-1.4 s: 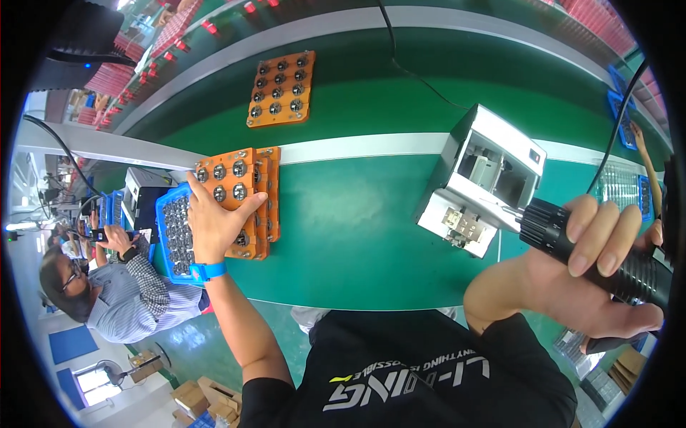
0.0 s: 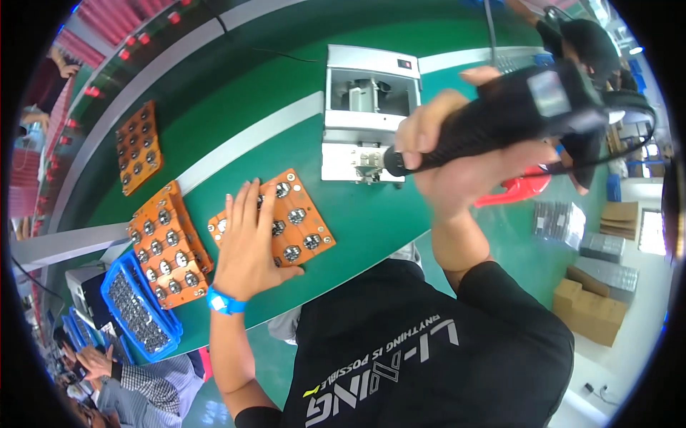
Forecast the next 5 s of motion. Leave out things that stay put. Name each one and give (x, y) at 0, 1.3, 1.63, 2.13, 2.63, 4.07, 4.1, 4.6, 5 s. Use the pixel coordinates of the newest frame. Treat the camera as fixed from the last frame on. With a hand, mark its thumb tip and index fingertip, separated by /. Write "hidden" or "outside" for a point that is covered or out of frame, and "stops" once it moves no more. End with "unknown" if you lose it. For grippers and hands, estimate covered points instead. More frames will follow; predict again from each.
black electric screwdriver: (498, 116) (354, 245) (341, 253) (314, 243) (440, 190) (321, 240) (318, 236) (302, 250) (433, 181)
left hand: (293, 264)/(268, 184) (305, 258)/(302, 253) (304, 258)/(301, 255) (302, 261)/(300, 257) (310, 256)/(306, 250) (305, 261)/(301, 257) (305, 261)/(301, 257) (304, 266)/(300, 263) (220, 310)/(207, 307)
right hand: (567, 164)/(459, 62) (393, 287)/(331, 220) (375, 295)/(319, 228) (292, 292)/(281, 230) (475, 241)/(428, 126) (315, 282)/(288, 223) (303, 280)/(286, 224) (285, 296)/(272, 236) (488, 213)/(410, 129)

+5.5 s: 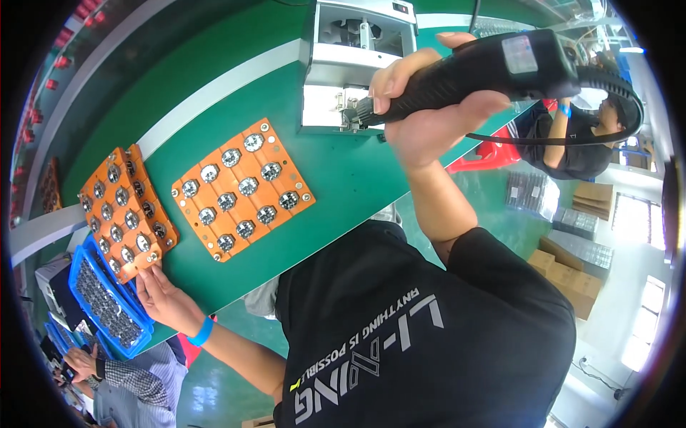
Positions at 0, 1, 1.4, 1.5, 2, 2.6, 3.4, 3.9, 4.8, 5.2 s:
black electric screwdriver: (472, 75) (314, 207) (293, 223) (274, 192) (309, 146) (451, 66) (285, 200) (257, 208) (466, 75) (390, 125)
left hand: (141, 274)/(142, 265) (273, 242)/(263, 227) (267, 242)/(261, 229) (265, 243)/(260, 230) (266, 237)/(266, 224) (265, 235)/(260, 223) (260, 245)/(257, 236) (259, 242)/(258, 238) (225, 247)/(222, 236) (241, 247)/(234, 239)
right hand: (517, 114)/(437, 33) (346, 267)/(269, 174) (287, 288)/(243, 207) (260, 270)/(235, 193) (345, 219)/(269, 99) (498, 98)/(425, 31) (310, 259)/(244, 174) (248, 272)/(220, 194) (517, 120)/(435, 35) (451, 161)/(344, 81)

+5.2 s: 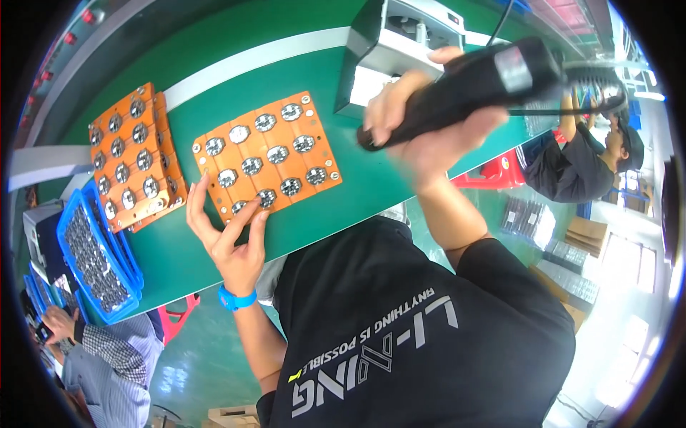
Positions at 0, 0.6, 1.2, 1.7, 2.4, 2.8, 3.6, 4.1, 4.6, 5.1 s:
black electric screwdriver: (461, 94) (298, 200) (216, 183) (579, 117) (480, 180) (270, 209) (381, 180) (538, 87) (400, 167) (273, 193)
left hand: (259, 212)/(254, 201) (259, 228)/(255, 218) (283, 235)/(275, 227) (300, 235)/(288, 225) (292, 246)/(276, 235) (272, 239)/(249, 228) (273, 227)/(255, 216) (280, 225)/(263, 217) (276, 224)/(258, 215) (268, 231)/(248, 219)
right hand: (514, 130)/(418, 52) (310, 260)/(255, 160) (220, 240)/(201, 178) (597, 162)/(548, 59) (505, 239)/(410, 125) (286, 272)/(240, 175) (408, 263)/(340, 91) (559, 113)/(504, 46) (416, 234)/(330, 118) (266, 259)/(234, 170)

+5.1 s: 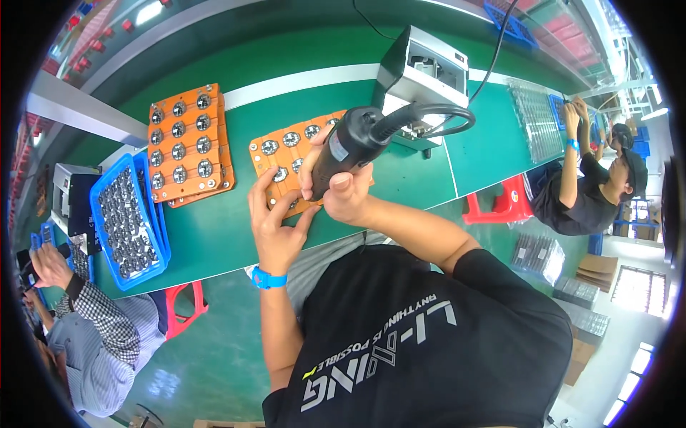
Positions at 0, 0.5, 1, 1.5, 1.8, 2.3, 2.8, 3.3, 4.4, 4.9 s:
black electric screwdriver: (345, 148) (320, 134) (523, 100) (515, 89) (490, 82) (355, 155) (332, 173) (295, 164) (496, 88) (362, 126)
left hand: (313, 209)/(300, 194) (316, 210)/(303, 196) (312, 202)/(299, 185) (292, 200)/(286, 186) (294, 204)/(289, 192) (290, 210)/(287, 203) (287, 215)/(283, 208) (286, 214)/(282, 206) (303, 201)/(296, 189) (295, 209)/(285, 198)
right hand: (339, 183)/(314, 137) (318, 169)/(293, 130) (546, 121)/(502, 69) (537, 108)/(496, 64) (505, 93)/(469, 65) (372, 191)/(322, 131) (343, 210)/(300, 149) (280, 203)/(269, 152) (512, 103)/(481, 64) (383, 155)/(324, 110)

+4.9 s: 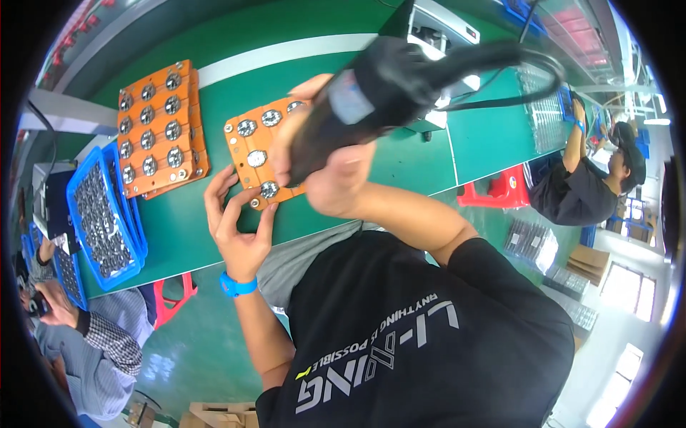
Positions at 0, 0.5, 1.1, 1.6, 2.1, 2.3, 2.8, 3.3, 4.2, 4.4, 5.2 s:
black electric screwdriver: (348, 110) (258, 140) (211, 155) (488, 51) (553, 65) (547, 59) (498, 61) (454, 80) (422, 76) (422, 66) (528, 64)
left hand: (271, 204)/(258, 193) (265, 209)/(251, 198) (259, 214)/(247, 196) (339, 180)/(297, 86) (360, 168)/(370, 77) (363, 176)/(367, 89) (372, 170)/(357, 133) (363, 177)/(349, 141) (359, 180)/(346, 145) (361, 180)/(349, 142) (367, 178)/(352, 135)
right hand: (379, 159)/(297, 87) (252, 199)/(229, 133) (210, 222)/(200, 150) (530, 96)/(418, 12) (573, 98)/(525, 30) (567, 91)/(517, 28) (523, 91)/(450, 29) (467, 113)/(410, 52) (426, 111)/(382, 64) (423, 97)/(377, 58) (551, 123)/(526, 47)

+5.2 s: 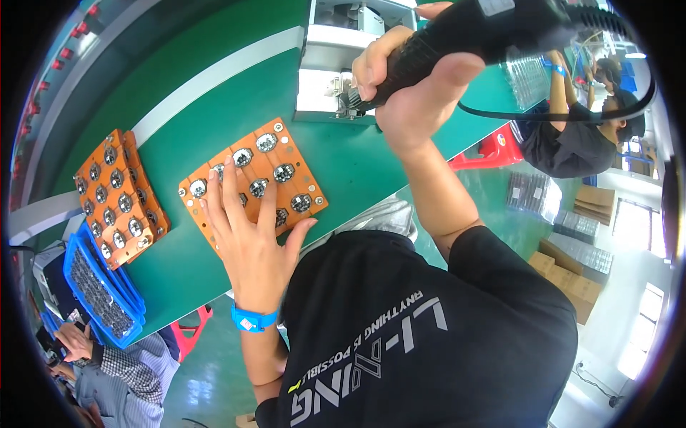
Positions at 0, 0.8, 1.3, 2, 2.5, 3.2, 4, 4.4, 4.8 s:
black electric screwdriver: (461, 41) (312, 109) (308, 121) (264, 118) (491, 69) (400, 58) (274, 164) (269, 185) (246, 184)
left hand: (303, 221)/(271, 186) (284, 232)/(244, 201) (285, 230)/(244, 199) (253, 210)/(246, 198) (253, 196)/(251, 191) (247, 212)/(241, 203) (246, 216)/(241, 208) stops
right hand: (514, 136)/(452, 12) (321, 164)/(267, 99) (310, 180)/(261, 109) (252, 185)/(230, 121) (524, 128)/(441, 7) (437, 102)/(355, 29) (275, 229)/(237, 136) (269, 253)/(231, 154) (236, 248)/(212, 162)

